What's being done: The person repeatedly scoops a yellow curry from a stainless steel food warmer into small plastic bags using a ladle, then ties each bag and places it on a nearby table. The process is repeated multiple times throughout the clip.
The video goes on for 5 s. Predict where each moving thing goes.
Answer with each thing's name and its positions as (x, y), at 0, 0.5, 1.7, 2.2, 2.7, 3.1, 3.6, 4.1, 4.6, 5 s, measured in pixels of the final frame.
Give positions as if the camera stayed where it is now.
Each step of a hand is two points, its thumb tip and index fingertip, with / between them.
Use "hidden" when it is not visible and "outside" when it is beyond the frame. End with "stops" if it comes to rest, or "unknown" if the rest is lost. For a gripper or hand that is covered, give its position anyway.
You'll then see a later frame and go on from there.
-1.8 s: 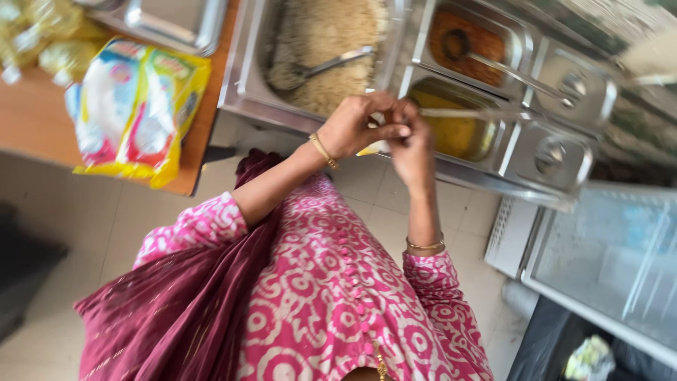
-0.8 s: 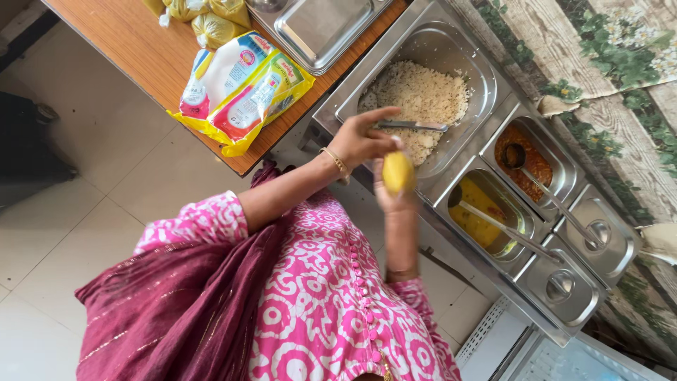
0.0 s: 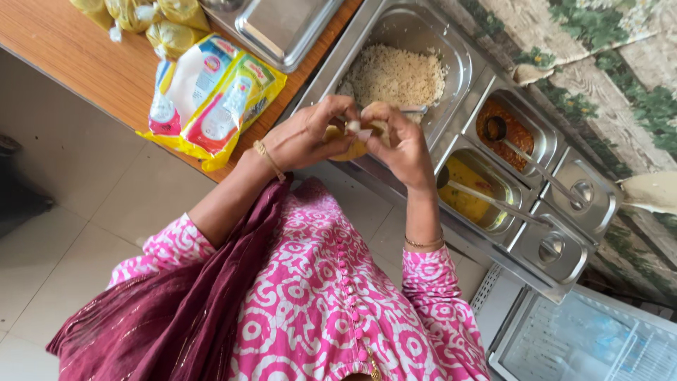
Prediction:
small plastic curry bag: (349, 143) (313, 135) hidden hidden hidden hidden hidden hidden hidden hidden
small plastic curry bag: hidden hidden (202, 64) (373, 120) (417, 170) (429, 147) (432, 196) (452, 175) (469, 193) (465, 150)
left hand: (350, 145)/(351, 112) (316, 116)/(298, 80) (202, 83)/(201, 77) (348, 130)/(354, 105) (399, 167)/(392, 161) (425, 190)/(418, 181) (404, 194)/(412, 193) (424, 182)/(440, 163) (443, 187)/(468, 188) (436, 154)/(472, 157)
right hand: (359, 139)/(360, 123) (322, 133)/(325, 118) (301, 104)/(302, 91) (390, 148)/(395, 135) (444, 173)/(467, 163) (451, 193)/(485, 184) (465, 214)/(466, 206) (461, 207)/(472, 205) (453, 203)/(467, 198) (500, 205)/(497, 206)

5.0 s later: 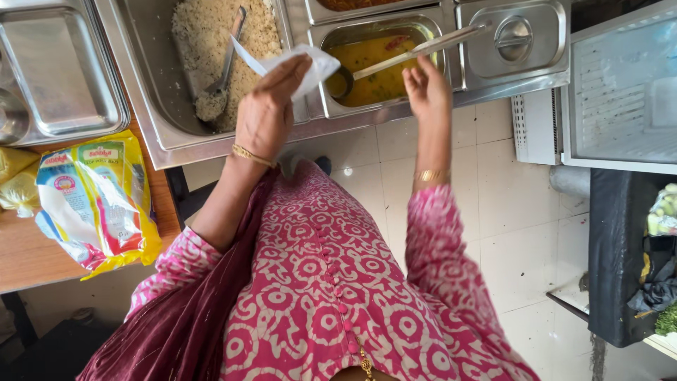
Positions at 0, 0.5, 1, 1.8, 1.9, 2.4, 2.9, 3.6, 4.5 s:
small plastic curry bag: (299, 68) (299, 75) (297, 71) (331, 59) (332, 60) (328, 62) (323, 63) (323, 64) (323, 73)
long-handled steel ladle: (404, 57) (422, 77) (385, 108) (440, 118) (430, 120) (380, 125) (379, 116) (413, 113) (358, 99)
left hand: (279, 97)/(311, 68) (301, 109)/(307, 67) (314, 103)/(317, 62) (336, 89)/(335, 33) (340, 90)/(333, 32) (335, 85)/(317, 27) (330, 89)/(309, 32) (330, 90)/(311, 35) (320, 84)/(314, 61)
right hand: (419, 57)/(418, 61) (432, 71)/(428, 65) (398, 113)/(395, 104) (484, 155)/(487, 145) (466, 156)/(469, 146) (398, 178)/(392, 174) (385, 126)/(381, 119) (456, 154)/(457, 143) (368, 114)/(356, 110)

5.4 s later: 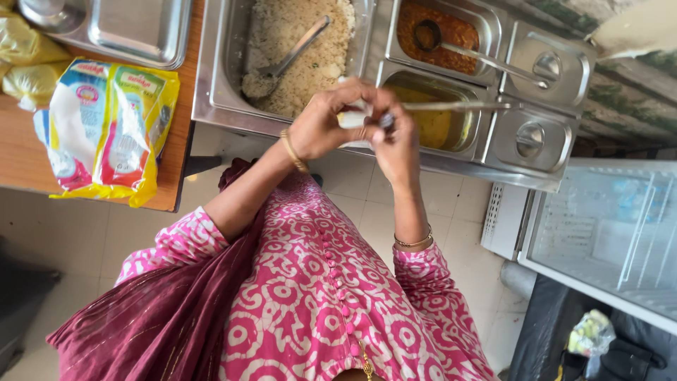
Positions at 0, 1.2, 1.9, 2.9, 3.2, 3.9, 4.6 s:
small plastic curry bag: (360, 119) (222, 114) (133, 158) hidden hidden hidden hidden
small plastic curry bag: hidden hidden hidden hidden hidden (231, 211) (310, 243)
left hand: (373, 142)/(378, 110) (221, 117)/(187, 84) (119, 138)/(68, 102) (97, 143)/(85, 130) (105, 141)/(103, 139) (241, 226)/(200, 204) (304, 262)/(300, 250)
right hand: (362, 124)/(372, 111) (243, 125)/(242, 123) (128, 133)/(119, 118) (6, 46)/outside (152, 113)/(147, 109) (253, 197)/(241, 188) (322, 235)/(318, 217)

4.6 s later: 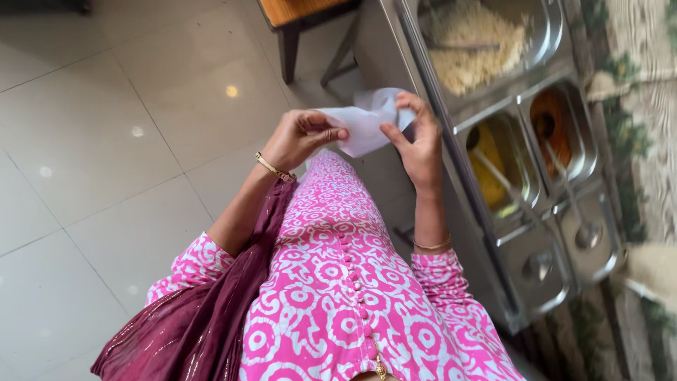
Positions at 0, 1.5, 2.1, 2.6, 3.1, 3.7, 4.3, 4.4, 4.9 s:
small plastic curry bag: (365, 125) (463, 213) (487, 197) (474, 217) (460, 187) (458, 169) (478, 161) (482, 161) (494, 159)
long-handled steel ladle: (504, 182) (504, 182) (504, 182) (504, 182) (494, 171) (499, 195) (569, 223) (574, 223) (554, 227)
left hand: (344, 134)/(344, 130) (445, 225)/(454, 213) (466, 220)/(490, 219) (463, 219)/(492, 207) (456, 196)/(469, 173) (456, 184)/(466, 153) (479, 175)/(498, 141) (485, 175)/(504, 140) (490, 176)/(496, 135)
right hand: (384, 126)/(400, 108) (500, 237)/(509, 224) (499, 217)/(507, 205) (508, 236)/(508, 228) (552, 212)/(551, 211) (533, 227)/(528, 219) (631, 296)/(632, 286) (636, 300)/(638, 291) (578, 307)/(574, 300)

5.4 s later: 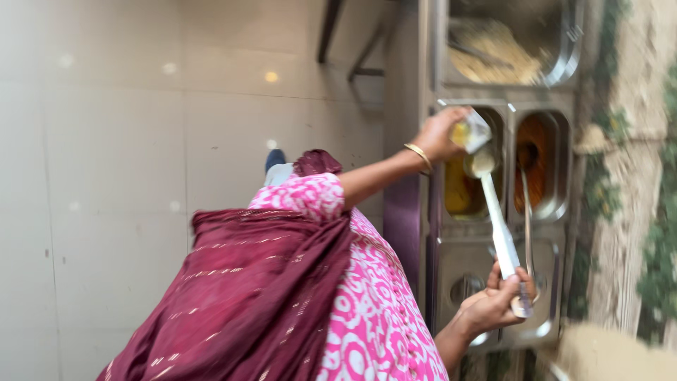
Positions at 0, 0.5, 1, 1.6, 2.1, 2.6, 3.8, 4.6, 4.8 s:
small plastic curry bag: (470, 131) (471, 135) (462, 137) (465, 143) (455, 164) (402, 137) (345, 46) outside outside
long-handled steel ladle: (497, 222) (487, 228) (514, 218) (479, 206) hidden hidden (462, 166) stops
left hand: (466, 150)/(470, 107) (469, 155)/(473, 116) (460, 156)/(475, 111) (463, 144)/(466, 122) (446, 158)/(453, 149) (412, 116)/(407, 116) (353, 14)/outside outside outside
right hand: (516, 275)/(518, 269) (512, 275)/(513, 270) (533, 301)/(535, 294) (505, 262)/(502, 255) (462, 172)/(461, 161) (437, 136)/(447, 115) (397, 42)/(403, 35) outside outside

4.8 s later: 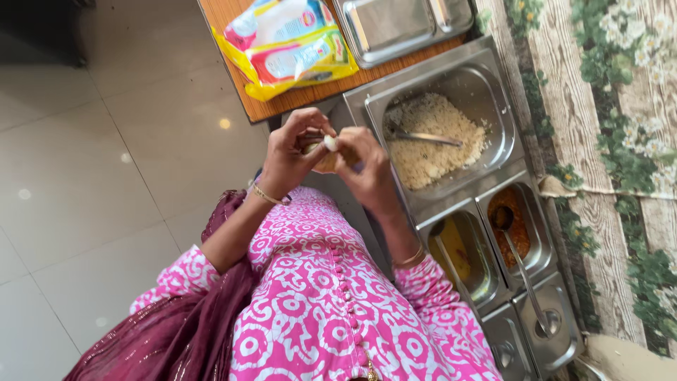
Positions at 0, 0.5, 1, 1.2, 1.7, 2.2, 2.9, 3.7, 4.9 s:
small plastic curry bag: (326, 156) (282, 90) hidden hidden hidden hidden hidden hidden hidden
small plastic curry bag: hidden hidden hidden hidden hidden hidden outside (138, 292) (174, 271)
left hand: (332, 144)/(324, 117) (273, 93)/(279, 57) (268, 51)/(268, 51) (265, 46)/(270, 37) (260, 50)/(264, 39) (210, 176)/(208, 161) (212, 238)/(194, 219) (113, 283)/(111, 281) (194, 274)/(194, 263)
right hand: (338, 159)/(337, 144) (296, 45)/(295, 38) (333, 72)/(331, 68) (341, 83)/(340, 78) (314, 64)/(314, 60) (256, 31)/(259, 24) (265, 12)/(269, 4) (96, 280)/(78, 259) (197, 276)/(194, 257)

